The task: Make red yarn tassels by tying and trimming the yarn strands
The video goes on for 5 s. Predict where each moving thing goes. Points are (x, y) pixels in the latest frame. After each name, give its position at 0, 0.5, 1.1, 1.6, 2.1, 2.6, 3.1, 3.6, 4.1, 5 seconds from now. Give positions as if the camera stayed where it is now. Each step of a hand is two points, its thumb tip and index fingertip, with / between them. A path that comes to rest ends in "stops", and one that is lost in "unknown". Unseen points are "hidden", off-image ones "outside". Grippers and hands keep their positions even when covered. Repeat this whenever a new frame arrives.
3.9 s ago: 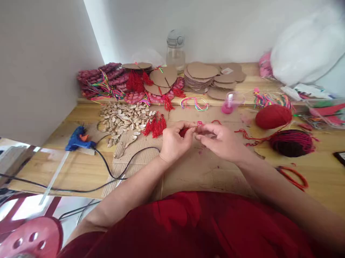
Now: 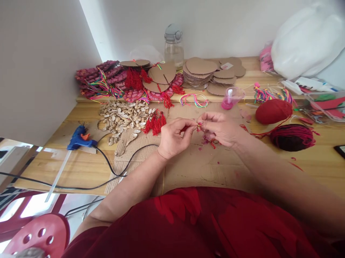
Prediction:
red yarn tassel: (189, 130) (183, 124) (185, 124) (185, 124) (187, 125) (189, 126) (187, 127) (184, 123) (186, 125) (183, 124)
left hand: (194, 126)/(196, 126) (186, 122)/(188, 121) (188, 123)/(191, 122) (188, 122)/(192, 122) (192, 124)/(196, 122) (193, 126)/(196, 124) (192, 126)/(196, 125) (189, 122)/(190, 122) (188, 124)/(192, 124) (187, 121)/(189, 121)
right hand: (196, 123)/(202, 123) (192, 130)/(196, 131) (192, 131)/(191, 131) (191, 122)/(193, 125) (196, 121)/(203, 126) (198, 123)/(206, 127) (197, 123)/(205, 127) (193, 126)/(194, 128) (194, 130)/(195, 135) (191, 132)/(193, 131)

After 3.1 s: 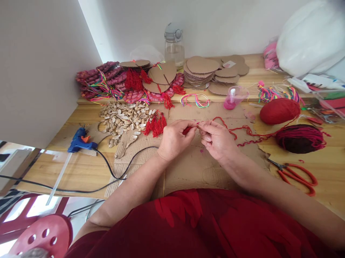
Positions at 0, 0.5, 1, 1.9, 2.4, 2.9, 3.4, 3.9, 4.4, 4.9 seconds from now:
left hand: (193, 128)/(197, 127) (191, 123)/(192, 123) (189, 126)/(193, 125) (187, 122)/(190, 122) (188, 124)/(192, 124) (188, 123)/(190, 122) (188, 124)/(191, 123) (191, 124)/(194, 124) (192, 126)/(198, 124) (194, 126)/(194, 125)
right hand: (198, 125)/(206, 129) (194, 128)/(195, 130) (195, 132)/(197, 137) (192, 134)/(195, 133) (192, 133)/(196, 138) (193, 130)/(191, 121) (192, 119)/(196, 125) (192, 122)/(201, 127) (197, 123)/(205, 125) (196, 123)/(203, 125)

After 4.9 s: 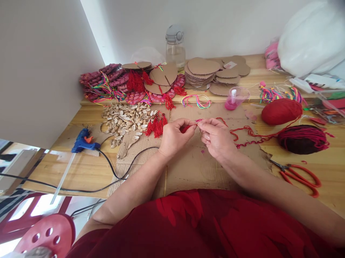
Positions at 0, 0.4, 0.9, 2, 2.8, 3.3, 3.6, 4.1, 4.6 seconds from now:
left hand: (195, 127)/(195, 126) (193, 124)/(192, 125) (191, 125)/(191, 125) (188, 122)/(189, 122) (190, 124)/(191, 125) (191, 124)/(192, 124) (191, 127)/(195, 126) (199, 130)/(198, 131) (193, 125)/(193, 126)
right hand: (197, 124)/(204, 126) (195, 124)/(198, 126) (196, 132)/(195, 134) (194, 131)/(195, 131) (195, 132)/(195, 137) (197, 133)/(194, 134) (197, 136)/(198, 141) (197, 122)/(201, 127) (195, 128)/(202, 127)

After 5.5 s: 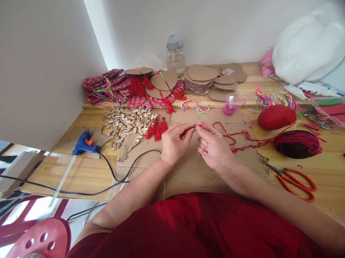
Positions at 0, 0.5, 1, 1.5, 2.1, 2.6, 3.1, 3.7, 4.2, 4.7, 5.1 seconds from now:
red yarn tassel: (189, 130) (188, 131) (188, 130) (188, 133) (189, 133) (188, 132) (194, 132) (191, 139) (189, 137) (186, 137) (185, 136)
left hand: (193, 129)/(196, 124) (193, 129)/(196, 127) (194, 129)/(194, 127) (190, 131)/(194, 131) (194, 131)/(197, 127) (193, 131)/(194, 130) (200, 133)/(198, 132) (201, 133)/(198, 135) (196, 129)/(192, 132) (194, 126)/(188, 129) (190, 123)/(185, 127)
right hand: (196, 126)/(202, 128) (196, 126)/(201, 127) (196, 130)/(200, 135) (197, 135)/(197, 131) (197, 130)/(201, 132) (196, 133)/(195, 131) (199, 130)/(202, 131) (198, 130)/(199, 132) (199, 131)/(198, 133) (196, 137)/(199, 142) (200, 137)/(201, 142)

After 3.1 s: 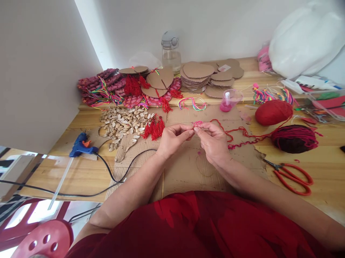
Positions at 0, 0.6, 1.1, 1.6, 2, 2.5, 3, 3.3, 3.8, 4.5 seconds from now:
red yarn tassel: (190, 130) (187, 137) (185, 136) (182, 135) (181, 134) (180, 134) (187, 138) (188, 140) stops
thin gold thread: (204, 166) (204, 165) (205, 163) (204, 162) (206, 160) (216, 132) hidden hidden hidden hidden
left hand: (196, 131)/(195, 130) (197, 131)/(194, 133) (192, 127)/(188, 130) (190, 124)/(184, 128) (185, 121)/(181, 125) (184, 120)/(180, 125) (195, 127)/(189, 129) (198, 130)/(191, 133) stops
right hand: (195, 128)/(198, 128) (194, 128)/(195, 129) (195, 129)/(195, 131) (193, 135)/(195, 140) (196, 135)/(198, 139) (224, 138)/(220, 137) (194, 132)/(192, 134) (196, 133)/(196, 132) (200, 134)/(198, 136) (195, 135)/(197, 137)

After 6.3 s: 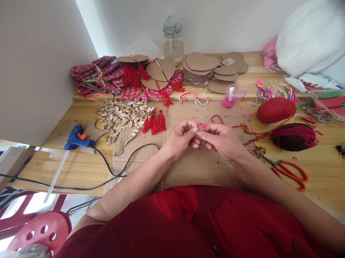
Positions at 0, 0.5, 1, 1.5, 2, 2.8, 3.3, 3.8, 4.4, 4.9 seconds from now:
red yarn tassel: (193, 138) (193, 138) (185, 128) (186, 133) (186, 132) (191, 137) (190, 137) (193, 139) (192, 138) (190, 135)
thin gold thread: (200, 133) (201, 133) (209, 129) (196, 130) (191, 131) hidden hidden hidden (199, 130) (199, 130)
left hand: (204, 127)/(197, 129) (205, 129)/(197, 129) (194, 119)/(185, 119) (196, 121)/(188, 124) (194, 121)/(188, 125) (203, 128)/(198, 131) (202, 128)/(196, 132) (203, 132)/(198, 135) stops
right hand: (196, 131)/(198, 136) (201, 136)/(204, 138) (240, 134)/(244, 134) (216, 129)/(213, 120) (188, 140)/(188, 146) (201, 124)/(199, 125) (203, 123)/(201, 129) (209, 119)/(205, 120) (205, 129)/(203, 131) (205, 128)/(203, 134)

